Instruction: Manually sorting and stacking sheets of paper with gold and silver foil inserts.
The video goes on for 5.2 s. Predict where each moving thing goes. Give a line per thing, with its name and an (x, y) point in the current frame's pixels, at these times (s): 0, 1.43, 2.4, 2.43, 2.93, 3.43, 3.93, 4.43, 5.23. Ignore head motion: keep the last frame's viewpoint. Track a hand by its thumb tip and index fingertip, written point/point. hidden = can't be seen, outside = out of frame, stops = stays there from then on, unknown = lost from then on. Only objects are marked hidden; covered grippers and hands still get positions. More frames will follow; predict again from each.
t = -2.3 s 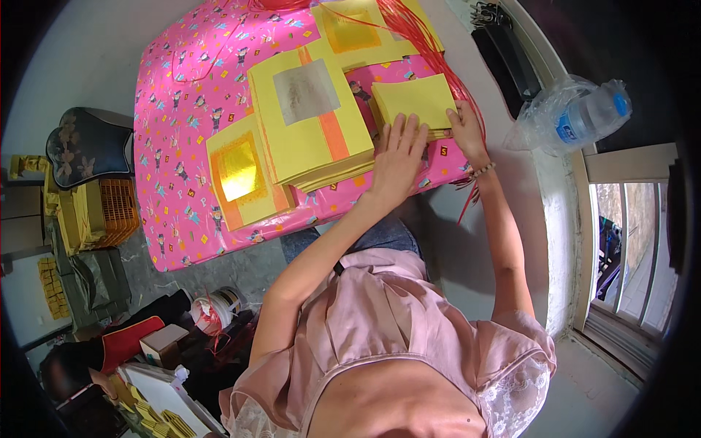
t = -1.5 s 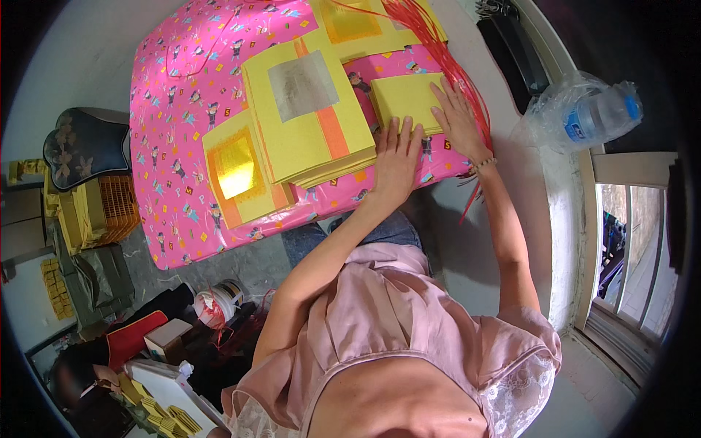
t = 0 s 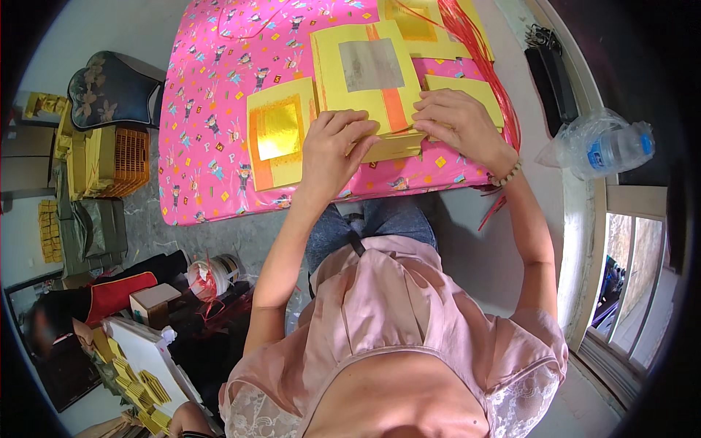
yellow paper sheets with silver foil: (367, 83) (368, 53) (365, 52) (365, 52) (358, 49) (357, 47) (359, 46) (361, 50) (357, 42)
right hand: (422, 126)/(426, 117) (383, 17)/(397, 18) (353, 27)/(354, 26) (354, 27)/(354, 26) (387, 70)/(379, 47) (389, 103)/(382, 57) (386, 116)/(385, 65) unknown

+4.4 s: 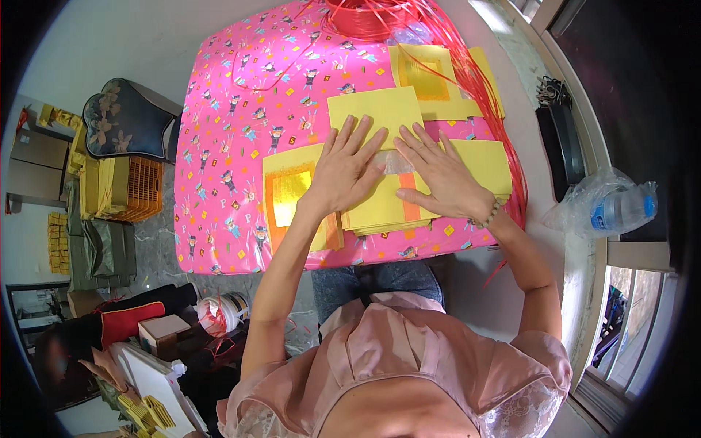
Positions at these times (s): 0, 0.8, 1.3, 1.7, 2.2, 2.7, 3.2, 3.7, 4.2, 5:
yellow paper sheets with silver foil: (376, 119) (372, 113) (436, 121) (476, 155) (472, 166) stops
yellow paper sheets with silver foil: (386, 197) (386, 197) (386, 197) (386, 197) (386, 197) (386, 197) (386, 197) (386, 197) (384, 180) (384, 181)
left hand: (381, 166)/(382, 131) (385, 141)/(380, 117) (426, 143)/(441, 117) (467, 238)/(486, 214) (452, 235)/(471, 207) (450, 222)/(467, 191) (455, 227)/(468, 190) (457, 258)/(469, 235) (384, 221)/(382, 204) (385, 218)/(381, 205)

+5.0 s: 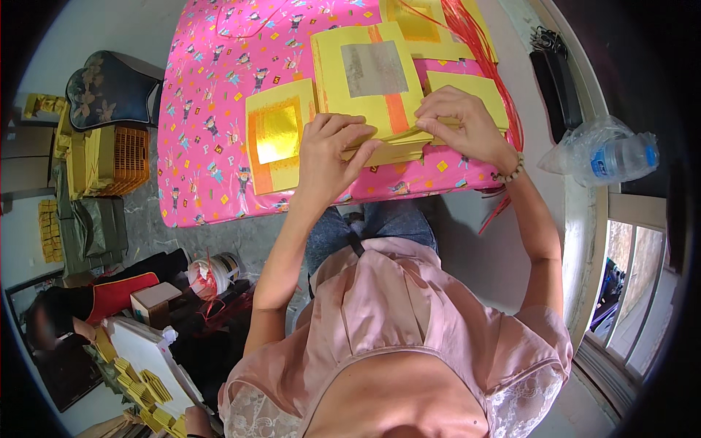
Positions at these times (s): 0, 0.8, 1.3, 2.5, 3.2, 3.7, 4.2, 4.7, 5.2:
yellow paper sheets with silver foil: (369, 85) (368, 77) (367, 62) (365, 51) (364, 52) (359, 52) (360, 49) (359, 47) (359, 41)
left hand: (373, 144)/(369, 130) (370, 130)/(366, 124) (367, 111)/(370, 83) (393, 92)/(376, 50) (401, 102)/(382, 55) (399, 105)/(380, 60) (374, 101)/(359, 57) (369, 89)/(356, 54) (349, 56)/(361, 34)
right hand: (424, 123)/(425, 120) (422, 124)/(424, 114) (405, 61)/(404, 56) (356, 29)/(358, 28) (356, 30)/(357, 28) (396, 87)/(387, 56) (398, 107)/(387, 66) (391, 78)/(385, 61) (394, 60)/(390, 42)

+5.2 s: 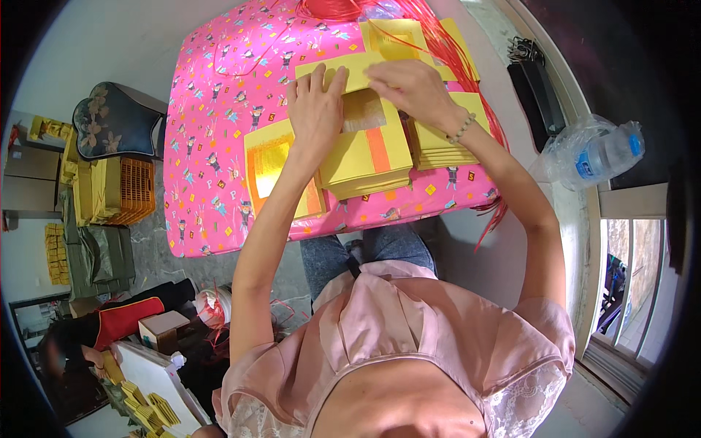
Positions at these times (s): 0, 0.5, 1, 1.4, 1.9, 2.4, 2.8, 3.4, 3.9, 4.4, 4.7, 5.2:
yellow paper sheets with silver foil: (343, 77) (433, 82) (450, 118) (448, 122) (448, 125) (445, 127) (447, 116) stops
yellow paper sheets with silver foil: (363, 142) (363, 142) (363, 142) (363, 142) (363, 142) (363, 142) (363, 142) (351, 126) (346, 121) (345, 120) (342, 118) (328, 103)
left hand: (335, 92)/(344, 70) (431, 129)/(451, 101) (438, 204)/(453, 172) (429, 199)/(447, 165) (437, 183)/(445, 147) (438, 182)/(444, 145) (442, 201)/(454, 169) (365, 176)/(363, 156) (363, 172)/(361, 160) (362, 164)/(362, 158) (361, 160)/(357, 156) (354, 142)/(355, 122)
right hand: (376, 93)/(371, 75) (471, 91)/(463, 76) (479, 124)/(477, 108) (477, 128)/(476, 112) (474, 131)/(478, 112) (474, 130)/(475, 118) (472, 118)/(471, 106) (408, 168)/(404, 150) (404, 153)/(406, 150) (404, 149)/(406, 148) (404, 154)/(403, 145) (383, 113)/(378, 100)

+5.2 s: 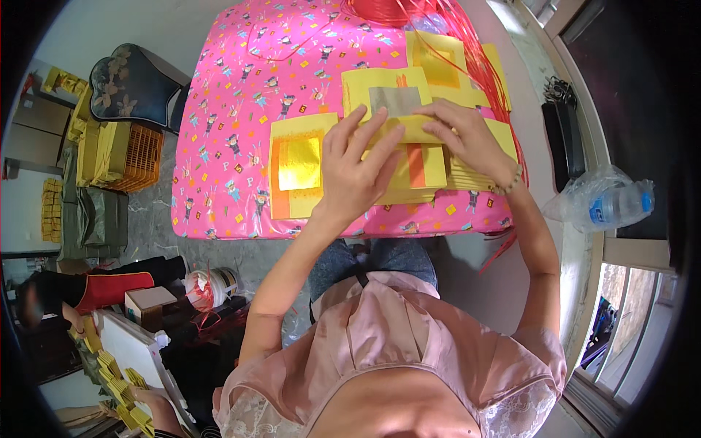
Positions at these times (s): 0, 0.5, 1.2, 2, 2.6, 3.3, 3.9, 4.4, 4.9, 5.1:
yellow paper sheets with silver foil: (390, 112) (388, 89) (390, 91) (389, 92) (385, 88) (387, 88) (401, 87) (499, 127) (502, 153) (498, 156)
left hand: (394, 152)/(400, 133) (411, 138)/(403, 94) (409, 135)/(401, 94) unknown
right hand: (425, 129)/(422, 115) (405, 65)/(405, 59) (385, 70)/(383, 69) (385, 70)/(383, 68) (417, 138)/(409, 106) (413, 132)/(408, 104) (421, 113)/(418, 99) (509, 126)/(510, 107) (505, 152)/(509, 137) (500, 156)/(506, 141)

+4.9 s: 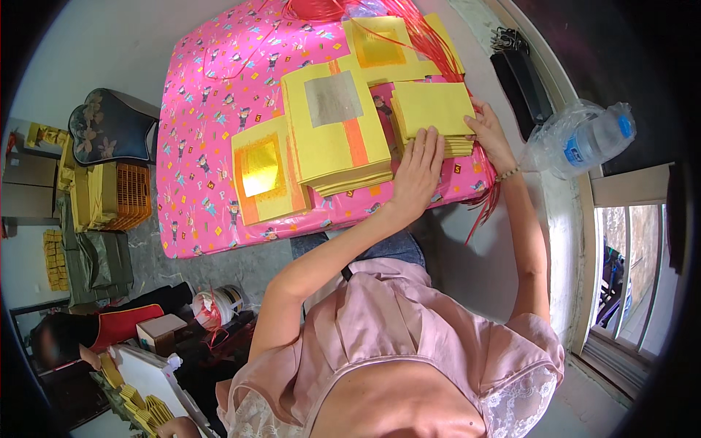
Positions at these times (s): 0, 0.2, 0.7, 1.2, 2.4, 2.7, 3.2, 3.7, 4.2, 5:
yellow paper sheets with silver foil: (335, 116) (335, 116) (335, 116) (335, 116) (317, 117) (316, 117) (317, 115) (316, 116) (309, 108) (314, 79)
left hand: (432, 167)/(437, 135) (423, 158)/(430, 125) (419, 163)/(427, 132) (424, 165)/(426, 132) (350, 172)/(343, 151) (350, 172)/(343, 152) (349, 169)/(342, 153) (349, 168)/(341, 156) (345, 152)/(338, 144) (356, 121)/(335, 81)
right hand: (464, 116)/(467, 100) (461, 121)/(465, 105) (459, 123)/(466, 102) (440, 128)/(444, 104) (388, 155)/(389, 147) (387, 149)/(389, 145) (389, 145)/(390, 144) unknown

